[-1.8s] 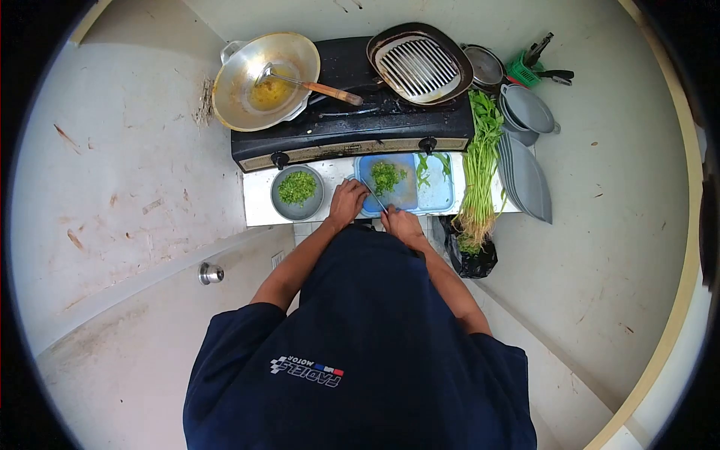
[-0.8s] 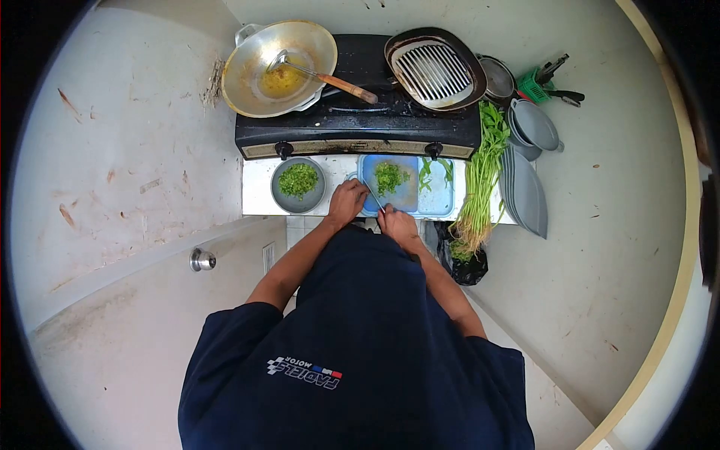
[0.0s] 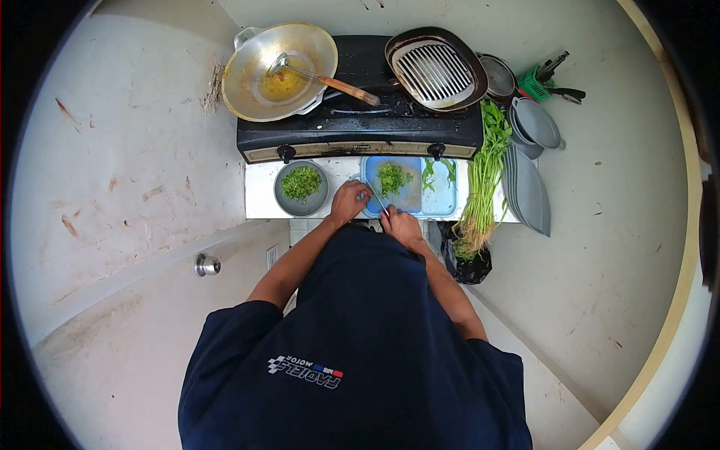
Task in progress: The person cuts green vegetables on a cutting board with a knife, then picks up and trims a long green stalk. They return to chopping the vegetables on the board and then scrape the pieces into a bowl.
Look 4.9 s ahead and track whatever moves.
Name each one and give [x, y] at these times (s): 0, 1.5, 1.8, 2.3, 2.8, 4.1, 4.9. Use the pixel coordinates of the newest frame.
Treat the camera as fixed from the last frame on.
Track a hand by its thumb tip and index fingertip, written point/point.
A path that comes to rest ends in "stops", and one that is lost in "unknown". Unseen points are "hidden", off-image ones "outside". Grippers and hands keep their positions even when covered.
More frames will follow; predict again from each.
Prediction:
left hand: [367, 196]/[368, 195] [369, 196]/[364, 181] [368, 194]/[356, 179] stops

